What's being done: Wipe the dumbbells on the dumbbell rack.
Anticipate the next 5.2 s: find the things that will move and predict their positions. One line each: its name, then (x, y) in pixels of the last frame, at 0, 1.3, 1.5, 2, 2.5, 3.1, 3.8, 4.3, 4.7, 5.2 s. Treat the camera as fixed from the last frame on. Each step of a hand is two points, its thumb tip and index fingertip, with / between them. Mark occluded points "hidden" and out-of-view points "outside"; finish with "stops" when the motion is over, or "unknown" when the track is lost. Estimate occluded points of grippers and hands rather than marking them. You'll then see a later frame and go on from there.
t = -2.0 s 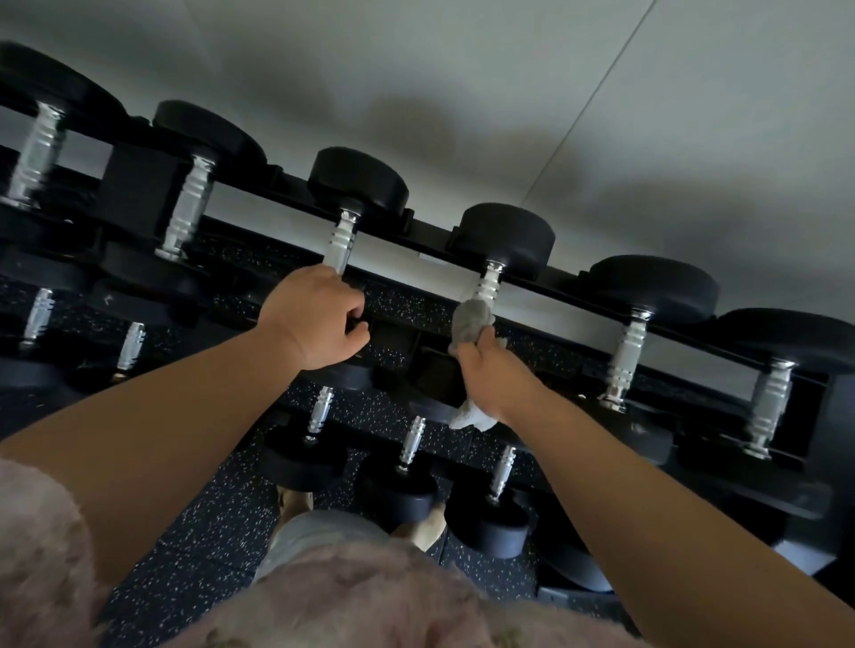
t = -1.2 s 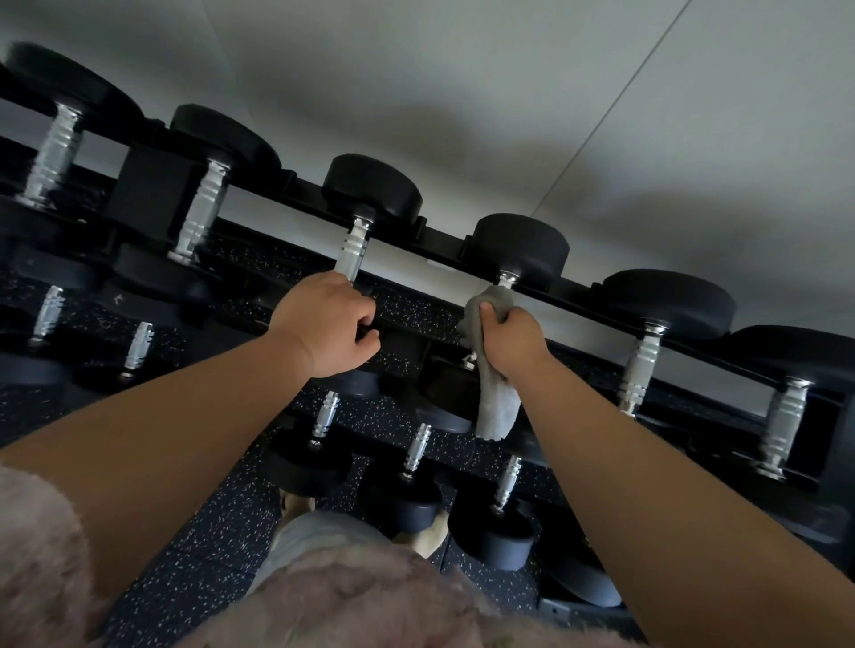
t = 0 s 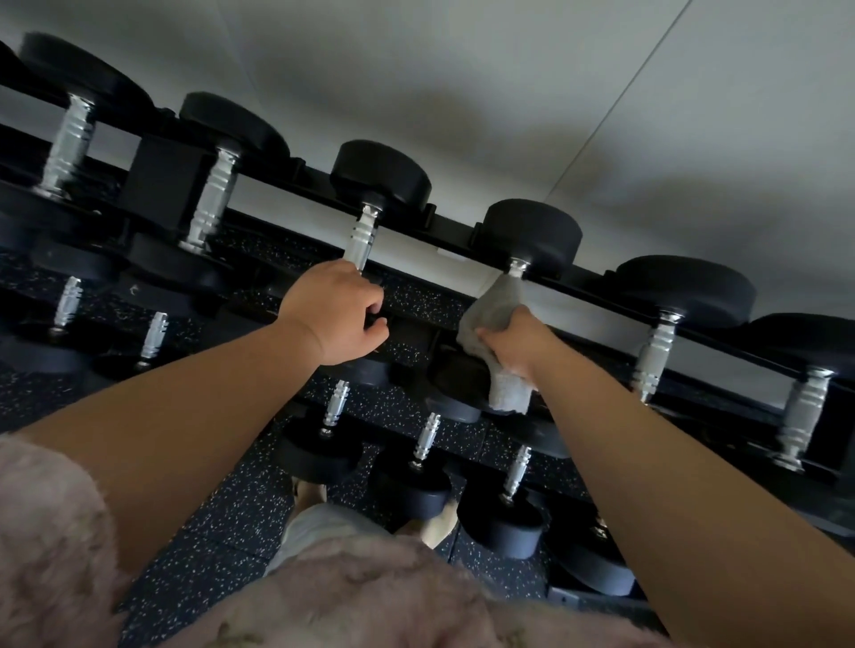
gray cleaning cloth: (492, 327) (484, 228) (476, 229) (529, 240) (498, 226) (556, 242) (555, 206) (541, 344) (623, 418) (678, 418)
left hand: (388, 318)/(374, 315) (382, 322)/(368, 319) (382, 322)/(368, 320) (382, 319)/(365, 322) (382, 321)/(365, 322) (382, 319)/(365, 322) (382, 321)/(364, 324) (384, 326)/(367, 323) (404, 325)/(384, 337) (553, 384)/(523, 371)
right hand: (482, 329)/(502, 322) (475, 243)/(488, 204) (463, 237)/(485, 212) (539, 238)/(564, 227) (505, 193)/(514, 186) (580, 210)/(592, 234) (536, 204)/(551, 205) (584, 295)/(570, 319) (707, 376)/(637, 397) (702, 427)/(684, 402)

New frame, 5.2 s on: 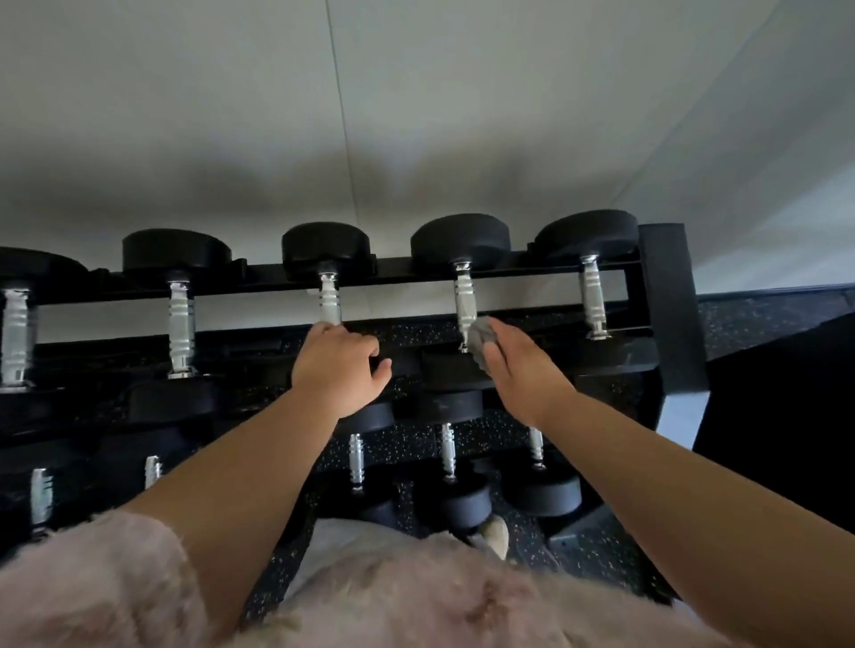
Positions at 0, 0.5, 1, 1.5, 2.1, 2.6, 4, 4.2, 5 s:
gray cleaning cloth: (478, 339) (421, 368) (471, 349) (492, 365) (450, 364) (412, 374) (492, 340) (490, 336) (442, 286)
left hand: (389, 358)/(370, 360) (377, 354)/(363, 367) (372, 351)/(363, 364) stops
right hand: (490, 338)/(482, 326) (420, 381)/(426, 356) (458, 374)/(481, 356) (487, 367)/(480, 343) (457, 386)/(460, 360) (417, 373)/(432, 362) (492, 353)/(498, 354) (500, 324)/(492, 342) (456, 265)/(472, 277)

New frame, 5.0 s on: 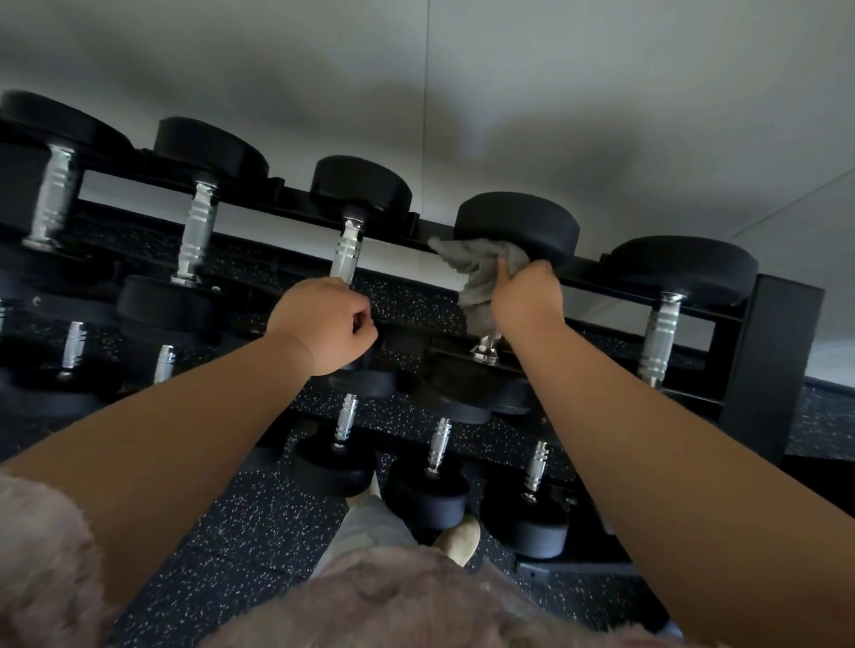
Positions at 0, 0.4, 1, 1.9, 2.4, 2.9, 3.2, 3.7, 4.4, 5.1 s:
gray cleaning cloth: (478, 274) (493, 309) (521, 300) (480, 210) (534, 186) (551, 210) (476, 203) (547, 212) (548, 219) (743, 393)
left hand: (372, 320)/(364, 331) (372, 320)/(365, 330) (373, 320)/(365, 330) (376, 324)/(359, 332) (379, 329)/(359, 335) (385, 327)/(362, 333) (384, 326)/(363, 332) (382, 329)/(359, 335) (380, 326)/(355, 335) (565, 375)/(535, 356)
right hand: (501, 255)/(518, 275) (505, 311)/(515, 338) (543, 285)/(557, 286) (487, 220)/(485, 182) (496, 189)/(499, 180) (549, 197)/(565, 202) (464, 229)/(478, 208) (561, 224)/(580, 188) (547, 254)/(573, 213) (777, 365)/(747, 398)

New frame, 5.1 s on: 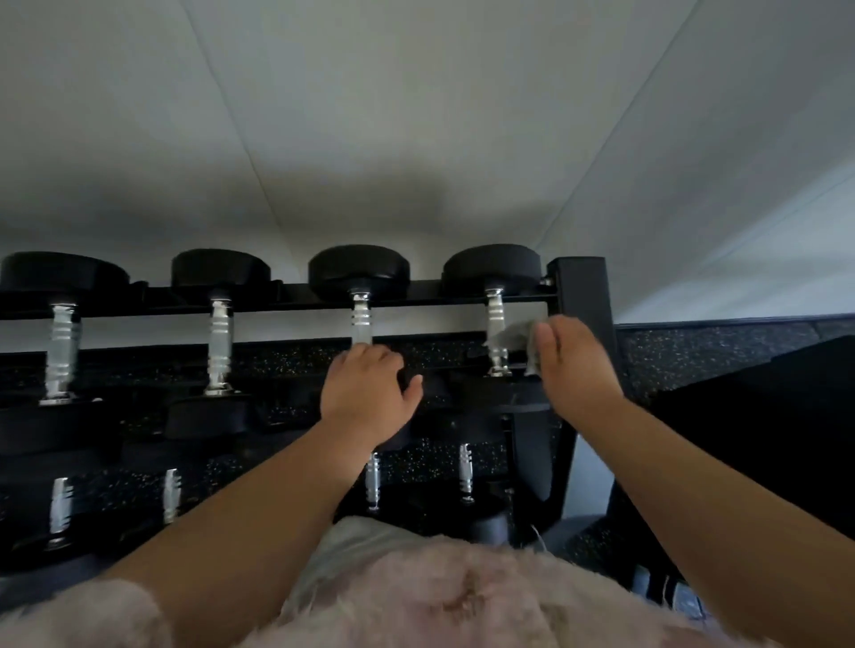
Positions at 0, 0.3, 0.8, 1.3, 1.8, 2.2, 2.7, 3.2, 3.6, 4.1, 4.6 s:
gray cleaning cloth: (533, 347) (463, 393) (512, 390) (452, 396) (457, 384) (471, 389) (449, 401) (451, 400) (538, 385) (523, 376) (507, 313)
left hand: (419, 376)/(400, 369) (412, 366)/(392, 376) (408, 366)/(387, 386) (410, 364)/(391, 382) (407, 362)/(390, 380) (407, 360)/(391, 381) (416, 367)/(398, 376) (416, 366)/(396, 377) (412, 365)/(394, 379) stops
right hand: (543, 321)/(538, 350) (459, 424)/(454, 399) (532, 408)/(523, 372) (462, 400)/(459, 380) (476, 404)/(467, 385) (485, 404)/(481, 385) (459, 413)/(463, 399) (450, 407)/(451, 382) (547, 392)/(544, 362) (535, 379)/(525, 365) (521, 319)/(507, 313)

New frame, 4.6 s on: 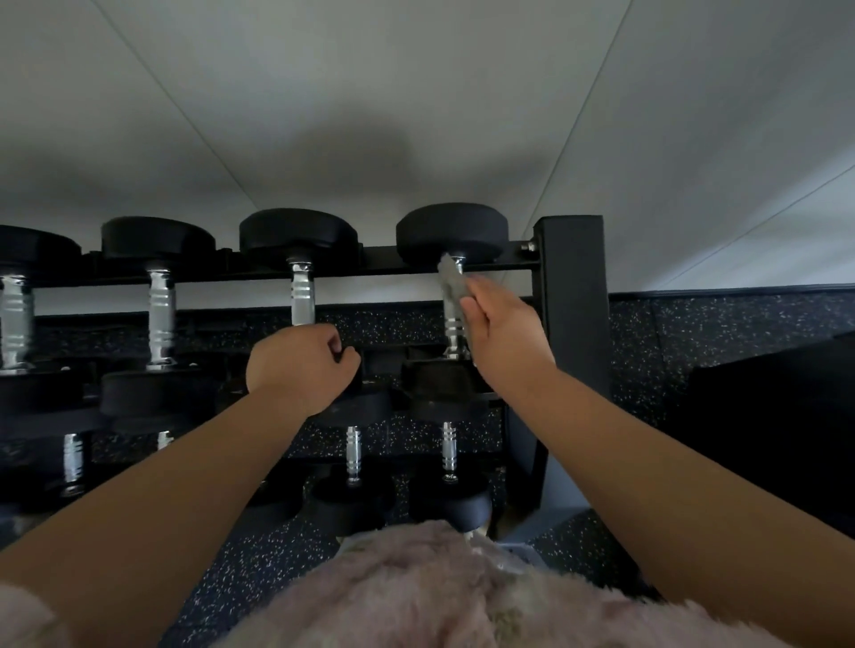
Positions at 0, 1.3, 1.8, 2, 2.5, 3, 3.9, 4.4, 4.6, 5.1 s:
gray cleaning cloth: (454, 287) (449, 307) (446, 276) (479, 275) (470, 196) (466, 237) (388, 238) (413, 237) (392, 235) (384, 245)
right hand: (468, 295)/(458, 287) (442, 328)/(448, 335) (451, 261)/(464, 278) (488, 277)/(484, 288) (464, 199)/(494, 160) (480, 255)/(479, 205) (392, 259)/(398, 219) (419, 272)/(431, 211) (365, 266)/(408, 223) (377, 261)/(397, 234)

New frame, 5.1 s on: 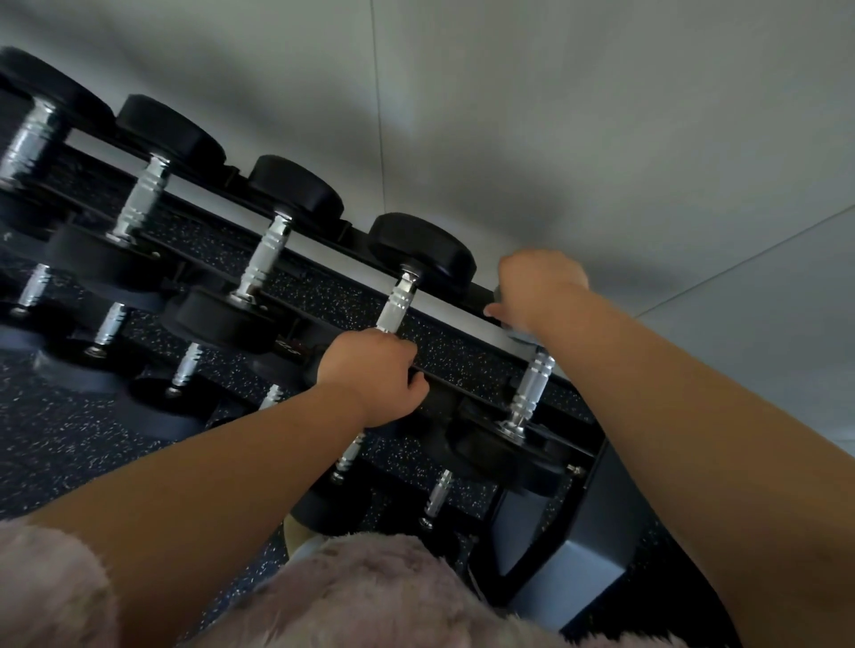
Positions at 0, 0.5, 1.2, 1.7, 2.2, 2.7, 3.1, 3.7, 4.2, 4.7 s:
gray cleaning cloth: (500, 299) (556, 320) (563, 327) (595, 344) (523, 431) (443, 582) outside (415, 647) (404, 570) (415, 552)
left hand: (420, 367)/(399, 370) (422, 368)/(400, 372) (416, 375)/(396, 378) (419, 373)/(400, 379) (421, 385)/(402, 386) (304, 494)/(325, 461) (270, 545)/(283, 522) (304, 554)/(309, 525) (361, 514)/(348, 501) (360, 504)/(349, 498)
right hand: (485, 311)/(518, 296) (551, 341)/(590, 286) (556, 336)/(594, 288) (610, 368)/(638, 364) (525, 465)/(550, 434) (463, 597)/(481, 565) outside/(434, 637) (409, 647)/(436, 629) (402, 562)/(424, 559) (430, 563)/(442, 545)

